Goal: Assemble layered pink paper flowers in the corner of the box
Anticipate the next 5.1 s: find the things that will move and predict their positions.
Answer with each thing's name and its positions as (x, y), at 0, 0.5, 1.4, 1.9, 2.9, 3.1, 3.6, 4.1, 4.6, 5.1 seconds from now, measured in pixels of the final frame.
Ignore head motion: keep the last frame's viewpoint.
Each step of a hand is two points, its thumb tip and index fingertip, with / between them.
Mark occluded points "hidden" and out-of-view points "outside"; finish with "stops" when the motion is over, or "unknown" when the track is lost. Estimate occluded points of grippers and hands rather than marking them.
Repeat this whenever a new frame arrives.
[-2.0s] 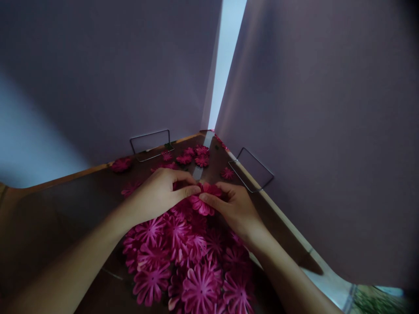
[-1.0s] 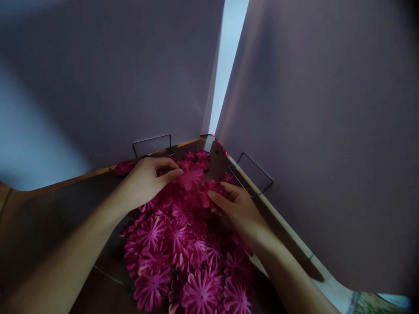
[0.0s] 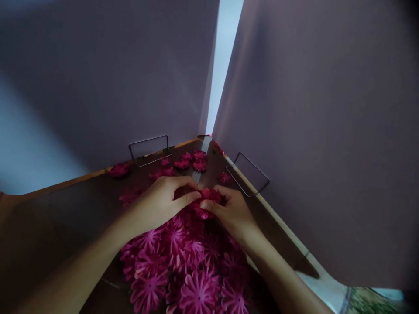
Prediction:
stack of pink paper flowers: (207, 201) (201, 197) (209, 210) (208, 204) (204, 195) (204, 192) (211, 185) (205, 197) (204, 197) (204, 190)
left hand: (202, 193)/(201, 196) (195, 185)/(191, 190) (204, 202)/(208, 201) (200, 199)/(203, 196) (188, 185)/(195, 187) (185, 181)/(191, 185) (174, 175)/(180, 174) (207, 201)/(206, 200) (201, 193)/(204, 196) (198, 188)/(201, 189)
right hand: (197, 202)/(209, 205) (199, 198)/(195, 198) (204, 197)/(209, 210) (211, 187)/(211, 213) (215, 189)/(206, 206) (216, 188)/(206, 204) (223, 179)/(211, 194) (205, 189)/(203, 212) (207, 188)/(205, 214) (208, 189)/(198, 207)

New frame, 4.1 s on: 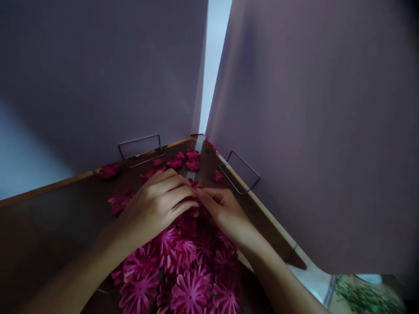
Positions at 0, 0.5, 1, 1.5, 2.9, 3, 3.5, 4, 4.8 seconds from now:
stack of pink paper flowers: (195, 195) (194, 196) (194, 189) (192, 185) (205, 178) (205, 178) (203, 179) (201, 189) (196, 187)
single pink paper flower: hidden hidden hidden hidden (189, 185) (189, 188) (181, 223) stops
left hand: (197, 200)/(196, 199) (191, 192)/(194, 195) (188, 187)/(190, 188) (182, 175)/(178, 173) (186, 181)/(169, 168) (187, 182)/(168, 170) (182, 177)/(182, 177) (196, 192)/(197, 190) (183, 182)/(182, 176)
right hand: (195, 188)/(194, 211) (197, 186)/(195, 213) (197, 188)/(187, 206) (197, 190)/(188, 199) (209, 178)/(201, 187) (210, 178)/(201, 186) (207, 181)/(202, 190) (196, 190)/(203, 202) (195, 196)/(197, 198)

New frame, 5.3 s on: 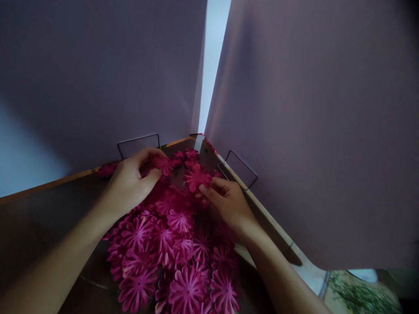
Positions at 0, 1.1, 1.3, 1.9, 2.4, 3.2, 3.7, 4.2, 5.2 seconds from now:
stack of pink paper flowers: (198, 180) (199, 190) (197, 191) (197, 193) (197, 179) (197, 191) (198, 194) (196, 195) (190, 193)
single pink paper flower: hidden hidden hidden (182, 179) (171, 167) hidden hidden hidden hidden
left hand: (161, 168)/(166, 159) (191, 191)/(196, 189) (191, 191)/(197, 189) (179, 177)/(180, 178) (165, 165)/(167, 167) (194, 200)/(194, 197) (194, 195)/(197, 200) (191, 196)/(198, 197) (188, 192)/(186, 200)
right hand: (199, 185)/(197, 191) (194, 198)/(200, 201) (192, 200)/(199, 200) (195, 200)/(199, 204) (201, 185)/(196, 189) (191, 200)/(201, 205) (188, 205)/(201, 210) (186, 204)/(201, 208) (188, 199)/(188, 206)

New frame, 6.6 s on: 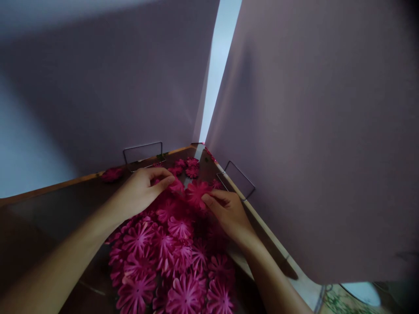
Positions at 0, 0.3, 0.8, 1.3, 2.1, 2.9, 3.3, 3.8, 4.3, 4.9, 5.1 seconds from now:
stack of pink paper flowers: (198, 194) (200, 192) (196, 196) (195, 196) (198, 192) (209, 196) (204, 204) (199, 204) (204, 200) (203, 204) (201, 206)
left hand: (177, 178)/(174, 186) (174, 174)/(165, 187) (194, 198)/(192, 202) (192, 198)/(191, 201) (176, 180)/(171, 187) (188, 192)/(186, 191) (202, 211)/(202, 206) (191, 198)/(196, 200) (175, 176)/(174, 180) (196, 209)/(199, 207) (195, 207)/(197, 213)
right hand: (202, 195)/(201, 208) (204, 192)/(202, 203) (191, 202)/(192, 210) (192, 202)/(193, 208) (204, 192)/(203, 208) (202, 192)/(208, 205) (196, 205)/(209, 215) (197, 208)/(201, 213) (203, 202)/(206, 211) (197, 208)/(200, 215) (192, 211)/(199, 221)

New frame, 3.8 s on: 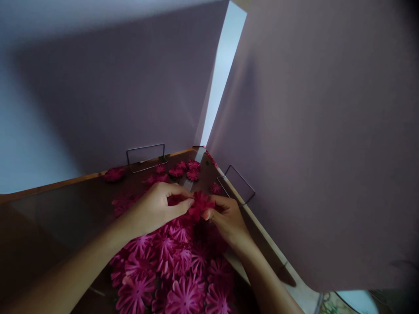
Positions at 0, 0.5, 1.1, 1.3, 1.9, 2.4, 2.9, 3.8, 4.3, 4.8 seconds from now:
stack of pink paper flowers: (201, 207) (206, 203) (205, 207) (204, 209) (202, 204) (200, 206) (225, 185) hidden hidden hidden
stack of pink paper flowers: (115, 175) (115, 175) (115, 175) (115, 175) (115, 175) (115, 175) (115, 175) (115, 175) (114, 175) (197, 187)
left hand: (193, 200)/(198, 203) (178, 178)/(177, 182) (198, 212)/(202, 209) (198, 209)/(199, 215) (197, 201)/(195, 204) (197, 202)/(199, 200) (186, 226)/(191, 206) (162, 168)/(161, 171) (122, 177)/(125, 174) (194, 187)/(193, 186)
right hand: (199, 210)/(203, 215) (205, 204)/(208, 214) (199, 210)/(201, 217) (194, 213)/(201, 223) (192, 213)/(193, 217) (195, 213)/(192, 213) (219, 185)/(226, 174) (193, 209)/(193, 215) (205, 216)/(197, 186) (205, 200)/(196, 187)

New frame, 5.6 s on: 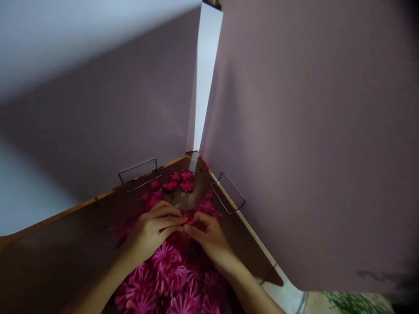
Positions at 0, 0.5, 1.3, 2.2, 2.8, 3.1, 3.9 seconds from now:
left hand: (180, 224)/(189, 220) (188, 234)/(194, 227) (183, 223)/(186, 225) (164, 204)/(163, 202) (183, 224)/(187, 214) (184, 223)/(188, 217) (168, 207)/(172, 207)
right hand: (183, 226)/(191, 230) (188, 241)/(195, 234) (193, 222)/(191, 225) (186, 226)/(185, 222) (189, 219)/(189, 220) (187, 224)/(189, 222) (193, 215)/(195, 221)

